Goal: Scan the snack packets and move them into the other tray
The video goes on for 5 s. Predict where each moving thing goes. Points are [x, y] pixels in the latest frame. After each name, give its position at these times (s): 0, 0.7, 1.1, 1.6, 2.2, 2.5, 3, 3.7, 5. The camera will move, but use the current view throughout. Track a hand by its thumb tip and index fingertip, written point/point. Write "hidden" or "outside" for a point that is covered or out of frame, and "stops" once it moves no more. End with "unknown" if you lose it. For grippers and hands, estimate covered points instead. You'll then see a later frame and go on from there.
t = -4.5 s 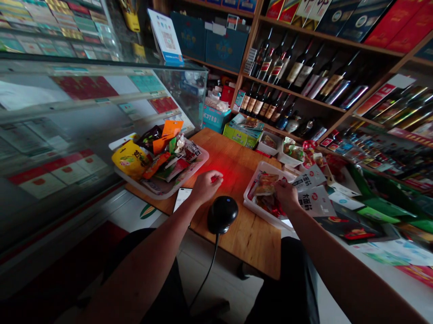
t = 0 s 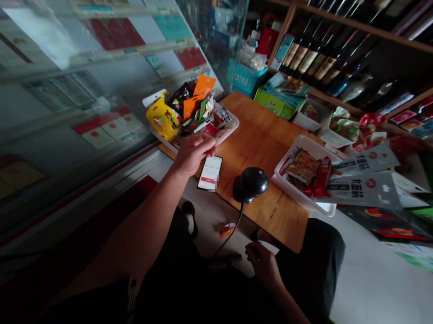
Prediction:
pink and white snack packet: hidden hidden hidden [211, 112] [228, 134] [240, 125] [246, 135] [255, 148] hidden
left hand: [214, 140]/[212, 145] [205, 135]/[206, 137] [202, 130]/[202, 132] [204, 115]/[202, 118] [219, 126]/[220, 127] [224, 129]/[226, 130] [234, 138]/[233, 145] [241, 148]/[240, 153] [249, 147]/[247, 149]
right hand: [249, 248]/[247, 249] [230, 216]/[226, 219] [241, 215]/[238, 219] [249, 177]/[245, 177] [242, 131]/[238, 130] [245, 133]/[245, 139] [254, 140]/[253, 143] [262, 153]/[260, 155] unknown

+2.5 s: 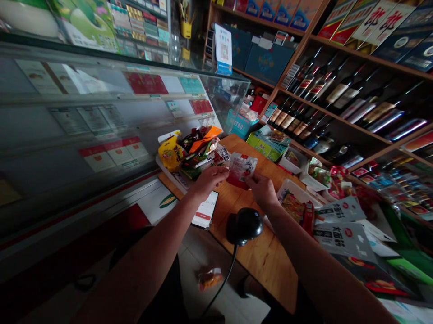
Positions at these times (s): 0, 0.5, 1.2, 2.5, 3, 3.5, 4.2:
pink and white snack packet: [241, 170] [245, 178] [251, 190] hidden [296, 204] [291, 204] [291, 204]
left hand: [229, 173]/[229, 173] [236, 181]/[234, 186] [239, 189]/[238, 193] [247, 189]/[245, 190] [245, 187]/[244, 188] [220, 173]/[217, 173] [223, 175]/[217, 173]
right hand: [246, 177]/[244, 182] [252, 184]/[250, 186] [258, 196]/[255, 197] unknown

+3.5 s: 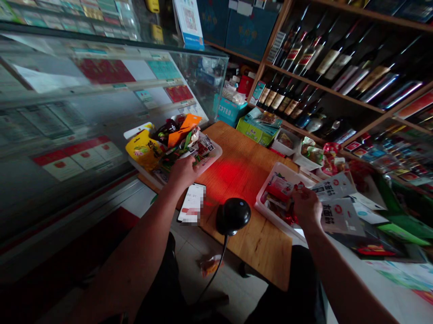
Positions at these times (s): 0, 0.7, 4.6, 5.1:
left hand: [201, 165]/[199, 166] [205, 167]/[199, 166] [170, 226]/[169, 224] [173, 222]/[172, 220]
right hand: [294, 191]/[299, 190] [282, 250]/[280, 245] unknown

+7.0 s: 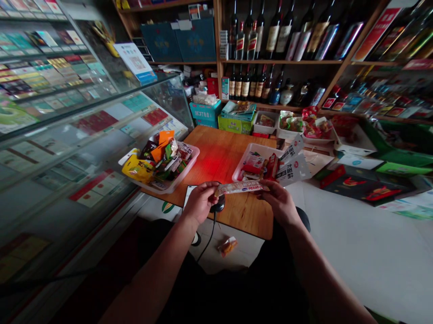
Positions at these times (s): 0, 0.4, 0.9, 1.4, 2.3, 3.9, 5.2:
long gold snack packet: [241, 187] [244, 179] [232, 175] [224, 166] [223, 170] [267, 166] [266, 166]
left hand: [218, 188]/[218, 186] [222, 179]/[222, 182] [214, 176]/[213, 177] [207, 173]/[207, 174] [207, 177]/[206, 180] [233, 168]/[234, 161] [164, 158]/[163, 161]
right hand: [262, 191]/[260, 183] [266, 177]/[265, 185] [252, 168]/[253, 178] [242, 160]/[239, 162] [239, 161]/[238, 164] [257, 180]/[257, 181] [229, 176]/[230, 177]

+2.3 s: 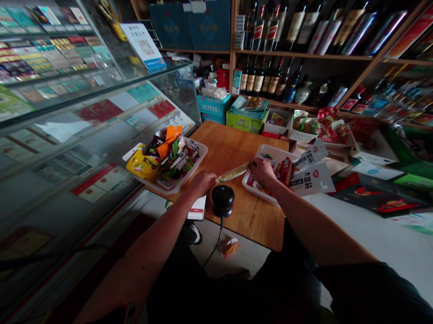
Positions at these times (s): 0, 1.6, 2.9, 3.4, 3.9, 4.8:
long gold snack packet: [233, 173] [281, 173] stops
green snack packet: hidden hidden [184, 153] [229, 188] [225, 176] [216, 169]
left hand: [217, 181]/[216, 183] [249, 176]/[251, 168] [174, 160]/[172, 162] [217, 192]/[222, 188] [211, 186]/[210, 192] [215, 183]/[214, 184]
right hand: [253, 165]/[250, 168] [273, 189]/[272, 190] [244, 184]/[245, 184] [232, 196]/[235, 170] [233, 181]/[233, 184] [228, 177]/[231, 179]

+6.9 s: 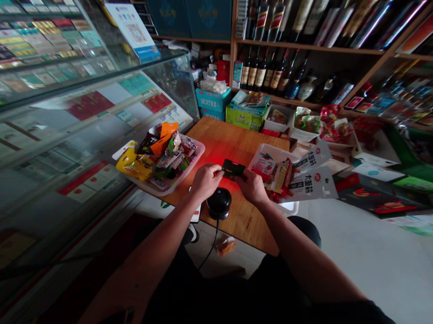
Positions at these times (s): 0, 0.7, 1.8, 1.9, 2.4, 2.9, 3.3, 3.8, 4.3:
green snack packet: [233, 169] [263, 189] stops
left hand: [223, 172]/[224, 174] [258, 189]/[257, 188] [232, 306]/[224, 317] [231, 308]/[222, 321] [202, 285]/[203, 282] [193, 268]/[192, 259] [193, 257]/[192, 248] [180, 215]/[176, 208] [170, 182]/[162, 179]
right hand: [238, 178]/[237, 179] [279, 189]/[275, 190] [242, 231]/[242, 232] stops

